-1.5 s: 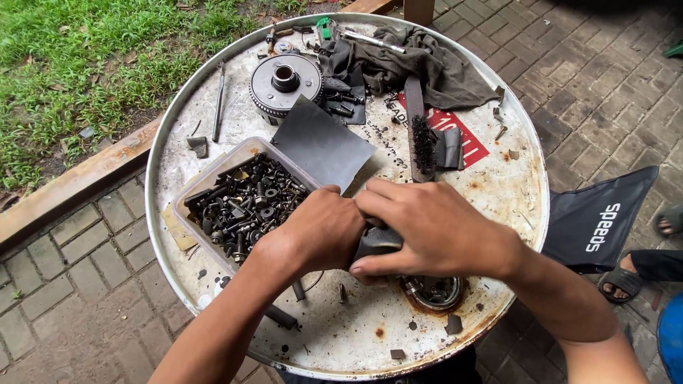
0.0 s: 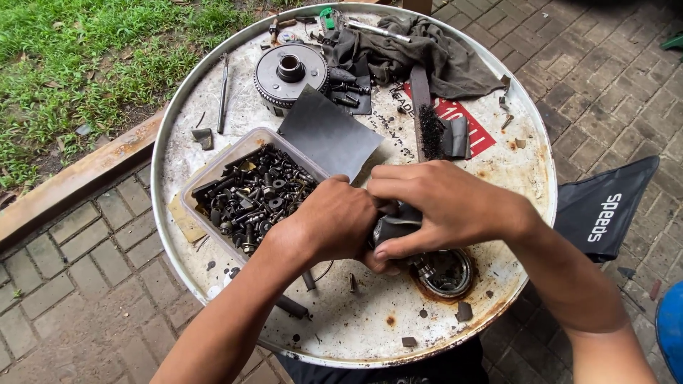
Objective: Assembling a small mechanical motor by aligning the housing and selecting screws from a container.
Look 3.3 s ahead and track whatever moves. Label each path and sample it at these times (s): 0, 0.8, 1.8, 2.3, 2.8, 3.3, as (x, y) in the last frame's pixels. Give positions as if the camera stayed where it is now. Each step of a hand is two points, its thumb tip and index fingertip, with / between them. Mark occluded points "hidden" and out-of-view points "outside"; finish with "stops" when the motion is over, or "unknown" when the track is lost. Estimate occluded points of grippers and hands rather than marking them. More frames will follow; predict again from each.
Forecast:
left hand: (386, 268)/(357, 231) (391, 251)/(366, 225) (393, 257)/(369, 230) (392, 271)/(365, 228) (390, 278)/(361, 231) (391, 276)/(371, 223)
right hand: (376, 254)/(373, 216) (379, 262)/(388, 209) (384, 255)/(391, 211) (391, 255)/(387, 209) (390, 254)/(389, 209) (387, 250)/(391, 210)

